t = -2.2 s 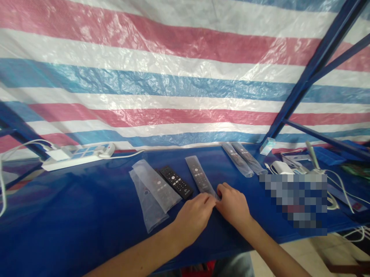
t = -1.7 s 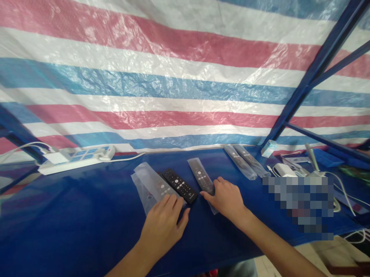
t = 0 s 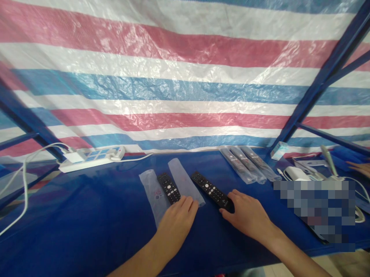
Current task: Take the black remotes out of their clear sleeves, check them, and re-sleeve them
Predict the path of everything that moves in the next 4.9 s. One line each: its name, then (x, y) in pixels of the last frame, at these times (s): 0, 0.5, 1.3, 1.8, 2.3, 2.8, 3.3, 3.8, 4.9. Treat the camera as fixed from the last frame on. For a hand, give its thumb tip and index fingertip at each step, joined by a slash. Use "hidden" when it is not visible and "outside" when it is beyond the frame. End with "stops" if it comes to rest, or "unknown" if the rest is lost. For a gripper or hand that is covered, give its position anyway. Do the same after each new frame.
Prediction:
black remote control: (212, 191) (236, 202) (235, 228) (209, 202) (201, 189) (217, 168) (226, 166) stops
clear plastic sleeve: (185, 182) (196, 175) (196, 178) (197, 180) (202, 191) (216, 167) (226, 166) stops
black remote control: (170, 189) (170, 189) (170, 189) (170, 189) (170, 189) (170, 189) (170, 189) (193, 192) (216, 220)
clear plastic sleeve: (155, 196) (155, 196) (155, 196) (155, 196) (155, 196) (156, 199) (153, 200) (157, 191) (184, 178)
left hand: (189, 207)/(195, 208) (199, 200)/(202, 202) (207, 209)/(212, 208) (211, 211)/(214, 214) (188, 219)/(190, 211) (167, 226)/(167, 217) (158, 226)/(160, 227) (163, 217)/(170, 216) (197, 210)/(203, 209)
right hand: (222, 206)/(227, 204) (247, 219)/(255, 226) (243, 243)/(246, 240) (224, 221)/(232, 221) (217, 198)/(222, 194) (218, 174)/(226, 174) (188, 192)/(199, 188) (202, 205)/(210, 204) (223, 232)/(230, 236)

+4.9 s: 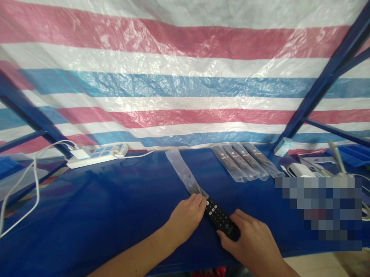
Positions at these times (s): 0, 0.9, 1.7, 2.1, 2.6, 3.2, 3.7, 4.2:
black remote control: (217, 215) (199, 186) (208, 163) (215, 162) stops
clear plastic sleeve: (185, 174) (197, 184) (206, 162) (215, 162) stops
left hand: (197, 206)/(204, 205) (210, 215)/(214, 214) (219, 243)/(209, 239) (203, 211)/(202, 213) (194, 189)/(194, 193) (188, 170)/(189, 172) (183, 161)/(184, 163) (183, 161)/(184, 163)
right hand: (223, 227)/(230, 231) (214, 200)/(216, 201) (208, 170)/(216, 170) (206, 176)/(210, 178) (200, 188)/(202, 193) (194, 167)/(192, 170) (194, 163)/(193, 165) (194, 164)/(193, 164)

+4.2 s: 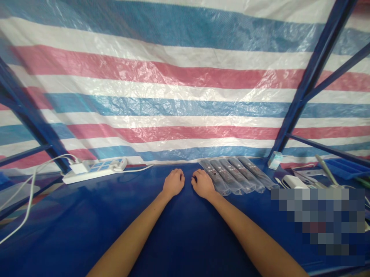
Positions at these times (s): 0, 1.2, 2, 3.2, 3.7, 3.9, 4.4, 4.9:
black remote control: (213, 175) (213, 175) (208, 167) (186, 199) (190, 202) stops
clear plastic sleeve: (213, 175) (213, 175) (207, 166) (186, 200) (191, 203) (191, 203) (189, 199) (188, 199)
left hand: (182, 175)/(183, 176) (182, 176)/(184, 177) (183, 176)/(185, 177) (170, 181)/(171, 185) (166, 178)/(170, 180) (170, 180)/(171, 183) (166, 178)/(170, 180) (169, 176)/(170, 182)
right hand: (193, 177)/(192, 178) (193, 180)/(192, 179) (207, 175)/(210, 173) (192, 207)/(197, 218) (216, 207)/(226, 220) (216, 208)/(225, 222) (216, 211)/(224, 224) (214, 215)/(220, 226)

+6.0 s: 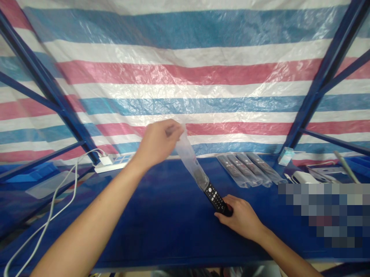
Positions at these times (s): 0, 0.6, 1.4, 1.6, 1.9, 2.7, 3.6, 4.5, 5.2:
black remote control: (232, 170) (232, 170) (228, 165) (225, 168) (212, 178) (214, 180) (218, 177) (219, 182) (206, 179)
clear plastic sleeve: (232, 170) (232, 170) (228, 165) (225, 168) (212, 178) (214, 180) (215, 172) (218, 153) (198, 175)
black remote control: (216, 199) (201, 186) (194, 188) stops
clear plastic sleeve: (191, 159) (184, 195) (179, 198) (184, 198) stops
left hand: (182, 128)/(180, 132) (176, 174)/(172, 178) (168, 171)/(168, 171) (179, 170)/(180, 170) (198, 165)/(198, 162) (197, 164)/(201, 164) (204, 146)/(204, 148) (218, 126)/(216, 132) unknown
right hand: (217, 212)/(224, 213) (209, 200)/(215, 201) (234, 179)/(235, 182) (226, 183)/(226, 186) (217, 195)/(221, 201) (225, 189)/(230, 199) (226, 193)/(233, 198) (218, 194)/(223, 192) (213, 188)/(218, 189)

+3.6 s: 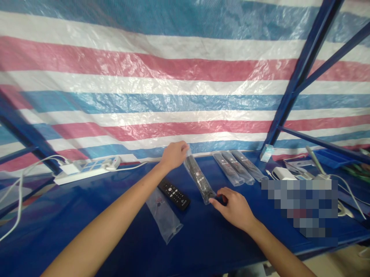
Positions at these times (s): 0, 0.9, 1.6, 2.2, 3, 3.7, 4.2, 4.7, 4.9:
black remote control: (227, 168) (227, 168) (227, 168) (224, 165) (211, 177) (213, 179) (212, 180) (214, 175) (216, 175)
clear plastic sleeve: (227, 168) (227, 168) (227, 168) (223, 164) (211, 176) (214, 180) (213, 180) (213, 173) (214, 170)
black remote control: (202, 181) (204, 185) (189, 183) (185, 183) stops
clear plastic sleeve: (199, 176) (197, 161) (177, 182) (167, 192) (174, 193) stops
left hand: (187, 147)/(188, 150) (198, 127)/(197, 134) unknown
right hand: (211, 198)/(218, 201) (203, 198)/(208, 195) (197, 192)/(203, 193) (223, 173)/(230, 171) (218, 184)/(222, 192) (226, 187)/(231, 198) (224, 189)/(228, 199) (233, 185)/(232, 192) (227, 186)/(230, 191)

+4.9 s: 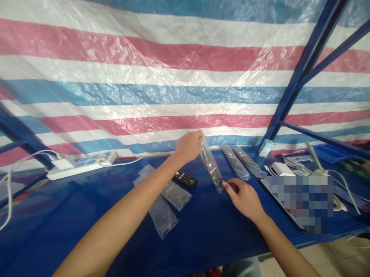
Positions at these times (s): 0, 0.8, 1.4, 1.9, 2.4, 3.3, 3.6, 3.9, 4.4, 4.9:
black remote control: (213, 171) (215, 179) (197, 172) (188, 176) (188, 176) hidden hidden hidden hidden hidden
clear plastic sleeve: (211, 165) (195, 142) (174, 170) (172, 174) (176, 178) (162, 171) stops
black remote control: (235, 163) (235, 163) (235, 163) (235, 163) (231, 160) (219, 175) (218, 175) (213, 177) (217, 179) (218, 181)
clear plastic sleeve: (235, 163) (235, 163) (235, 163) (235, 163) (231, 160) (219, 175) (218, 175) (213, 177) (217, 179) (218, 182)
left hand: (200, 138)/(202, 141) (181, 106)/(182, 111) (158, 157)/(155, 164) (150, 163)/(152, 164) (159, 171)/(160, 165) (205, 156)/(203, 154) (205, 158)/(203, 155) (201, 160)/(198, 158) (202, 161)/(200, 158) (203, 162)/(201, 159)
right hand: (225, 182)/(227, 187) (216, 191)/(220, 190) (204, 181)/(209, 182) (198, 184)/(204, 181) (231, 171)/(231, 172) (229, 178)/(233, 189) (225, 181)/(229, 190) (222, 183)/(228, 192) (229, 178)/(235, 190) (232, 176)/(236, 189)

